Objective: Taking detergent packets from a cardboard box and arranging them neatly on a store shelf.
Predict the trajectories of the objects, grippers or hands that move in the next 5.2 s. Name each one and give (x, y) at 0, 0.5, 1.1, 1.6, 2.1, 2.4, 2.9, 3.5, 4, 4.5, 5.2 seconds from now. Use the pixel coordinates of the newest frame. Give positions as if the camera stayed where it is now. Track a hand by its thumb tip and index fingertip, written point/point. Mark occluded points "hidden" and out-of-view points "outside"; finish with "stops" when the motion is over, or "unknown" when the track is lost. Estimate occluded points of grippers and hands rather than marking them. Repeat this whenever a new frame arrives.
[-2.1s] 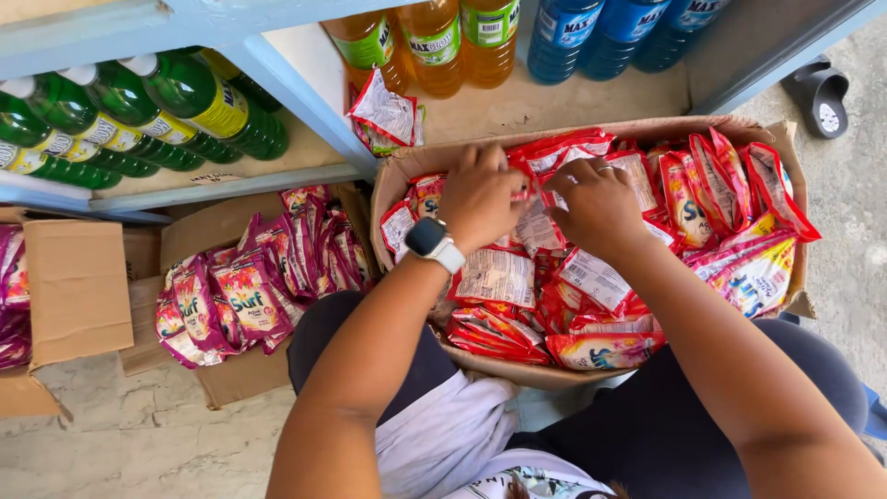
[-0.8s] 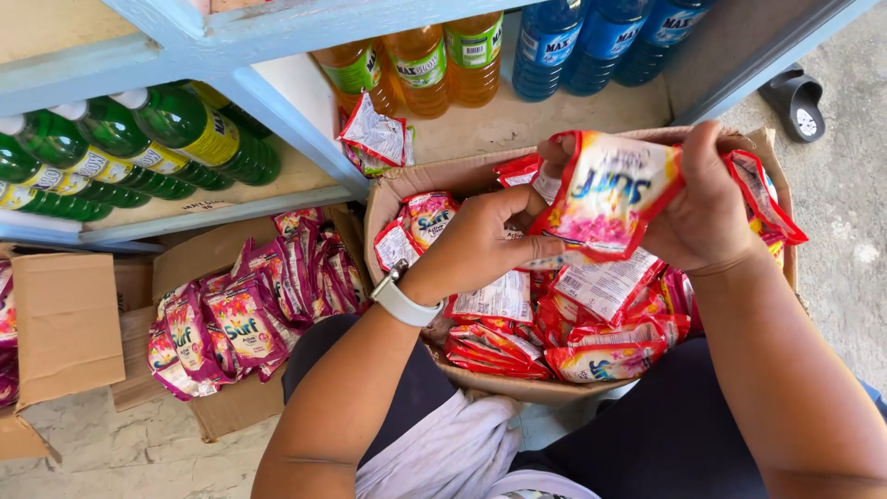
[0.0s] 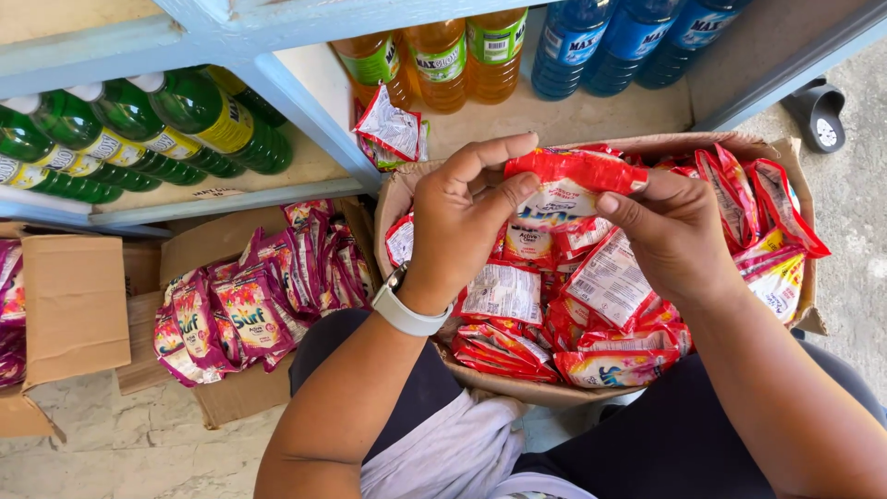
red Surf detergent sachet strip: (568, 191) (581, 206) (632, 234) (602, 230) (568, 221) (569, 187) (609, 206) (549, 210) (594, 200) (575, 218) (561, 193)
left hand: (531, 181)/(528, 144) (548, 189)/(540, 182) (614, 318)/(617, 241) (564, 216)/(564, 160) (514, 218)/(544, 167) (507, 159)/(501, 132) (596, 247)/(578, 191) (533, 187)/(529, 170) (571, 238)/(585, 164) (566, 228)/(570, 163) (557, 234)/(544, 140)
right hand: (607, 203)/(598, 181) (608, 194)/(651, 180) (704, 224)/(681, 194) (652, 184)/(548, 206) (630, 194)/(552, 205) (583, 230)/(565, 188) (585, 232)/(586, 197) (570, 212)/(549, 216) (625, 158)/(572, 167) (601, 174)/(566, 181) (586, 240)/(565, 157)

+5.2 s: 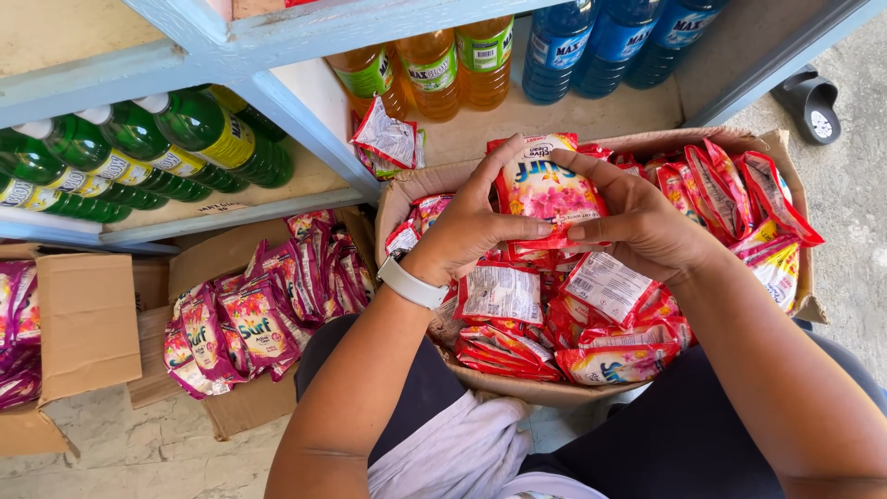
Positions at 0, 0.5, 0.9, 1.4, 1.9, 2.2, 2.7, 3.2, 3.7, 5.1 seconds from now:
red Surf detergent sachet strip: (543, 191) (544, 198) (556, 192) outside outside outside outside outside outside hidden
left hand: (544, 231)/(529, 142) (531, 222)/(523, 142) (529, 206)/(529, 124) outside outside outside outside outside outside (519, 299)/(521, 292)
right hand: (573, 236)/(550, 157) (579, 214)/(550, 160) (593, 209)/(566, 141) outside outside outside outside outside outside (577, 296)/(557, 234)

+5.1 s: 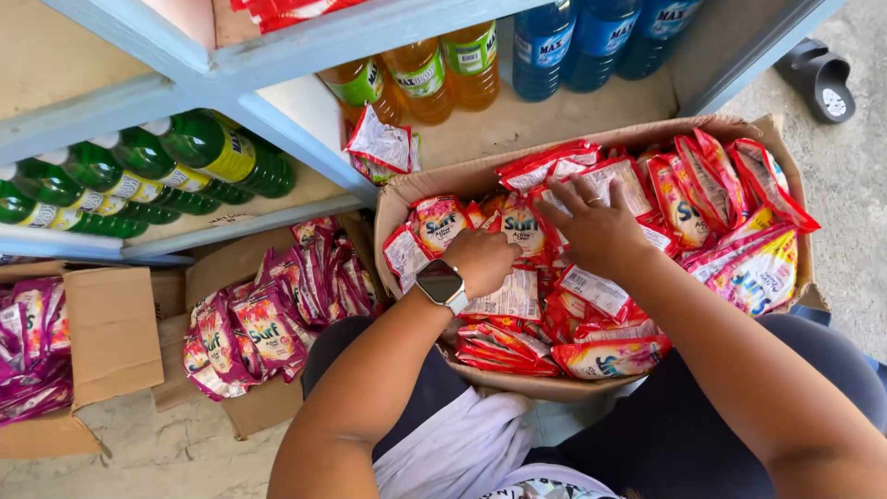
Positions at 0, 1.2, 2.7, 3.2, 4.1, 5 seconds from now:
red Surf detergent sachet strip: (521, 229) (505, 182) (534, 222) (527, 226) (561, 198) (559, 246)
left hand: (507, 266)/(509, 259) (508, 175)/(494, 166) (530, 220)/(528, 195) (523, 215)/(524, 204) (556, 254)/(549, 202) (515, 210)/(563, 188)
right hand: (563, 260)/(540, 201) (535, 214)/(516, 216) (562, 204)/(566, 192) (555, 213)/(558, 201) (571, 205)/(569, 186) (614, 195)/(540, 219)

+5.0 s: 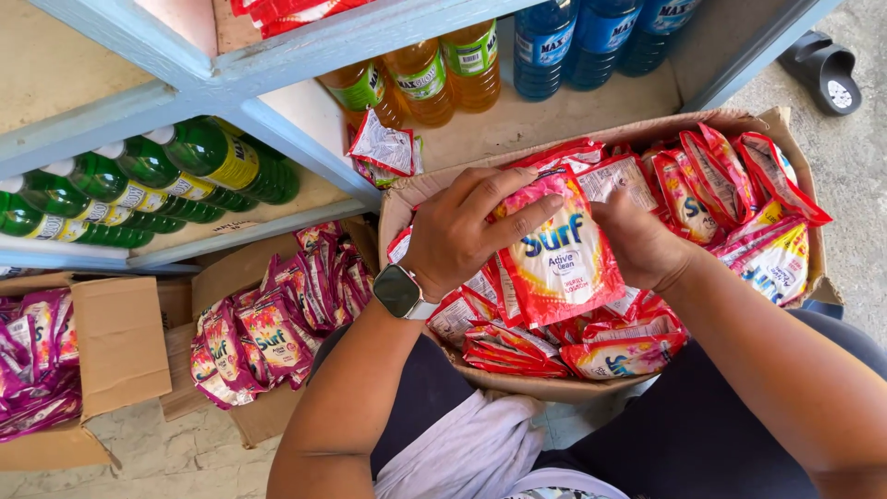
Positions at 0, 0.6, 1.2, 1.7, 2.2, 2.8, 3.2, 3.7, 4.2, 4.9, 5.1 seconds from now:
red Surf detergent sachet strip: (557, 249) (548, 206) (547, 206) (546, 211) (544, 221) (580, 208) (589, 179) (544, 191) (561, 198) (585, 182) (565, 205)
left hand: (512, 213)/(560, 191) (549, 239)/(535, 171) (547, 230)/(531, 185) (543, 222)/(530, 194) (544, 222)/(536, 197) (575, 269)/(559, 184) (568, 232)/(566, 203) (541, 195)/(549, 204) (558, 205)/(561, 205) (542, 196)/(522, 176) (546, 211)/(541, 162)
right hand: (612, 196)/(539, 221) (547, 230)/(548, 188) (565, 229)/(558, 198) (563, 231)/(563, 192) (570, 220)/(573, 193) (615, 200)/(623, 187) (648, 137)/(600, 137) (567, 203)/(551, 206) (577, 199)/(563, 196) (592, 198)/(587, 157) (578, 219)/(562, 194)

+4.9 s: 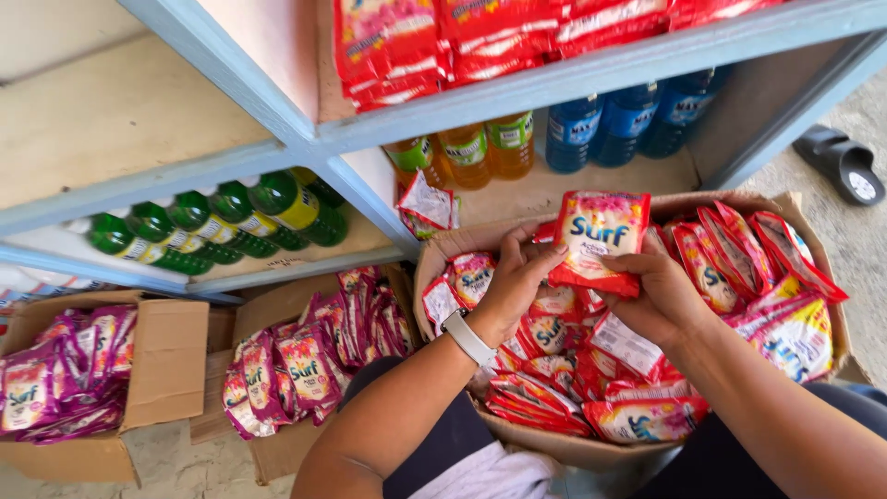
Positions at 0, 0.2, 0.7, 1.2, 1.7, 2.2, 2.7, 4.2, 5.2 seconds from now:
red Surf detergent sachet strip: (599, 241) (580, 260) (562, 282) (563, 261) outside outside outside hidden hidden
red Surf detergent sachet strip: (629, 251) (629, 251) (629, 251) (629, 251) (629, 251) (629, 251) (629, 251) (583, 255) (587, 283)
left hand: (559, 251)/(541, 232) (562, 264)/(559, 221) (558, 279)/(564, 256) (560, 285)/(552, 236) outside outside outside (545, 315)/(561, 293) (576, 306)/(590, 286)
right hand: (605, 256)/(601, 219) (592, 274)/(577, 251) (581, 279)/(568, 278) (593, 273)/(578, 253) outside outside outside (587, 296)/(568, 227) (647, 206)/(626, 180)

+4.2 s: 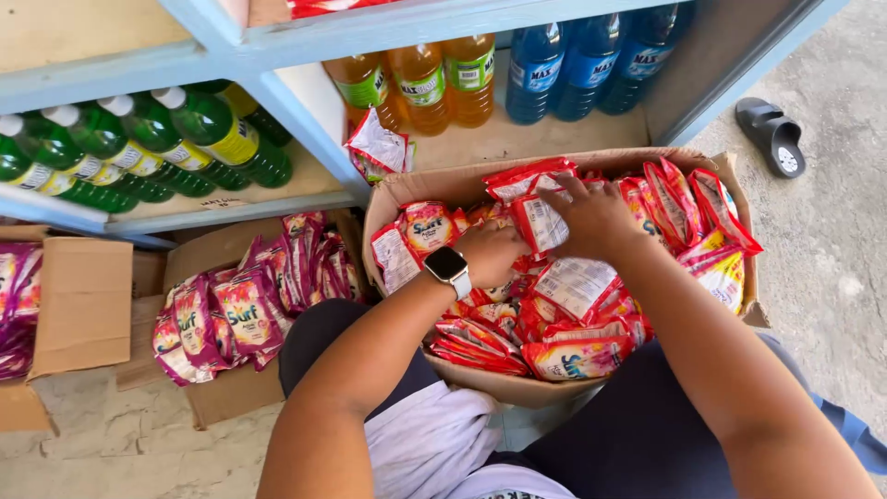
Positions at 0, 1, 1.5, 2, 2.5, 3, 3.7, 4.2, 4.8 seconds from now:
red Surf detergent sachet strip: (549, 219) (553, 241) (520, 228) (553, 202) (546, 201) (545, 222) (560, 199) (581, 233) (545, 197)
left hand: (508, 274)/(525, 254) (542, 257)/(556, 241) (509, 187)/(518, 159) (513, 197)/(520, 169) (515, 198)/(512, 179) (536, 205)/(519, 202) (535, 206)/(545, 183) (577, 272)/(597, 242) (539, 207)/(532, 182)
right hand: (550, 257)/(538, 188) (617, 162)/(600, 136) (545, 216)/(516, 218) (559, 221)/(555, 204) (551, 216)/(549, 193) (566, 211)/(566, 191) (574, 192)/(531, 228) (604, 169)/(571, 173) (565, 205)/(546, 195)

